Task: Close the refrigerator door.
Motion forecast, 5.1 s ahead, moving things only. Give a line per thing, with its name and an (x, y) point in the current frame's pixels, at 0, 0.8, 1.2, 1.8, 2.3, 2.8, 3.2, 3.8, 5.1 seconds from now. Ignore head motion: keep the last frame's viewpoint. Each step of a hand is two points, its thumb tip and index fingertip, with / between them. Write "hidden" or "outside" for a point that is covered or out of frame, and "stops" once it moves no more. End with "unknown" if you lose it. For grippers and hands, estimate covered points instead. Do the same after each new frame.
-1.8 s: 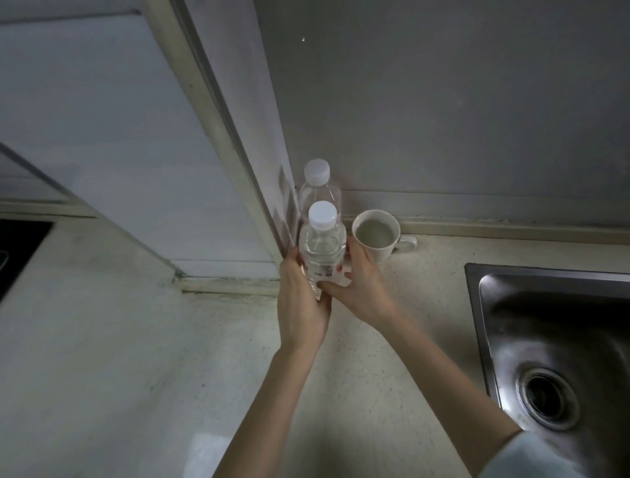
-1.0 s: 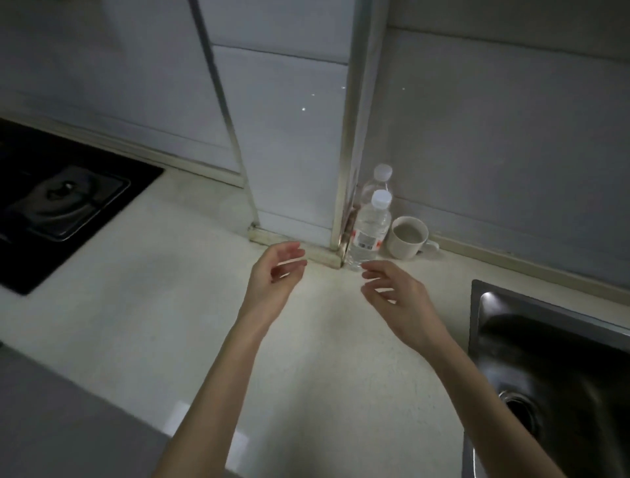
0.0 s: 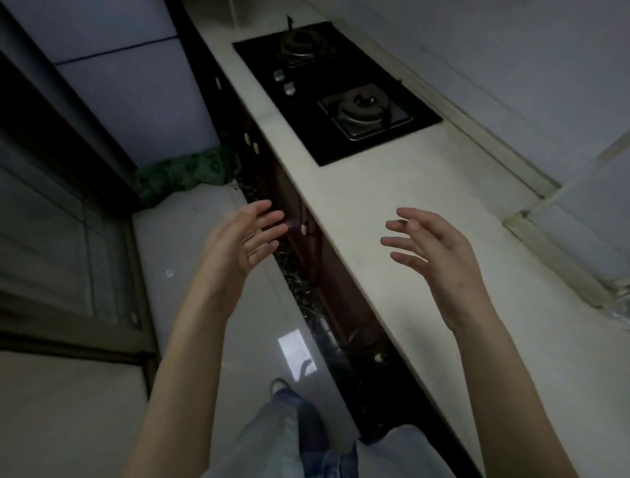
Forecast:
left hand: (254, 205)/(272, 201) (54, 170)/(74, 167) (61, 68)/(72, 68) (61, 31)/(63, 26) outside outside outside outside outside
right hand: (406, 222)/(394, 212) (173, 147)/(157, 133) (156, 58)/(144, 44) (132, 25)/(124, 18) outside outside outside outside outside

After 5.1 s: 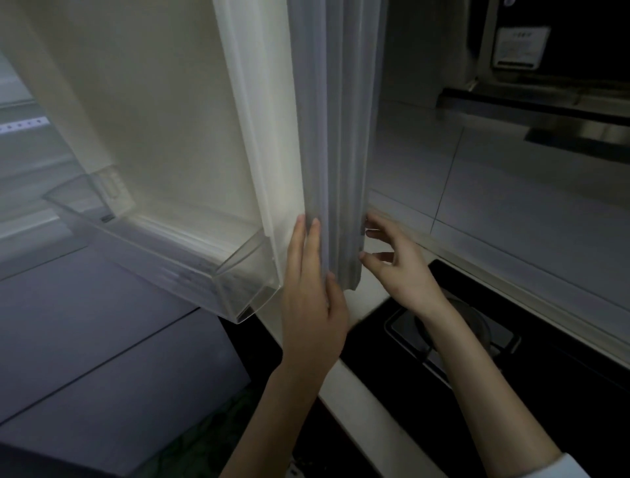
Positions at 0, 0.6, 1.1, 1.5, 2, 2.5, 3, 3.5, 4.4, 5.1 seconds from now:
upper refrigerator door: (222, 133) (188, 155) (117, 195) outside outside outside outside outside outside outside
left hand: (322, 270)/(312, 217) (250, 307)/(217, 254) (129, 376)/(61, 327) outside outside outside outside outside outside outside
right hand: (358, 250)/(364, 211) (316, 287)/(316, 272) (210, 367)/(220, 336) (40, 470)/(50, 380) outside outside outside outside outside outside

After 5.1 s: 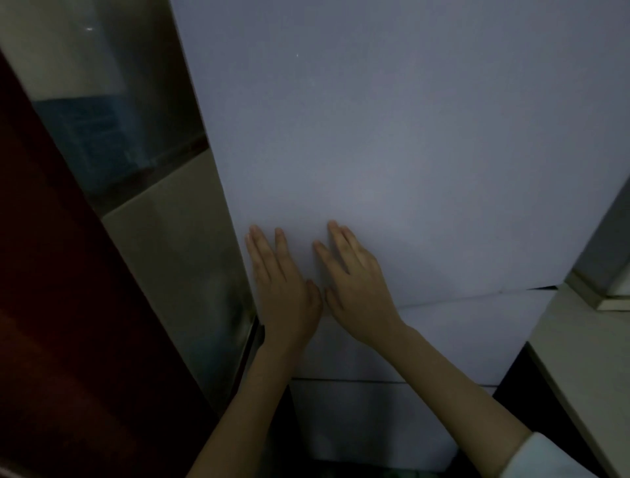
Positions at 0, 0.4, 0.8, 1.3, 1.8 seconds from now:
upper refrigerator door: (394, 148) (395, 144) (393, 143) (416, 135) (443, 141)
left hand: (304, 280)/(273, 227) (302, 263)/(274, 211) (304, 262)/(287, 201) (306, 261)/(288, 202) (305, 307)/(294, 273)
right hand: (330, 278)/(320, 242) (329, 270)/(316, 230) (327, 275)/(321, 224) (327, 266)/(317, 217) (343, 297)/(336, 263)

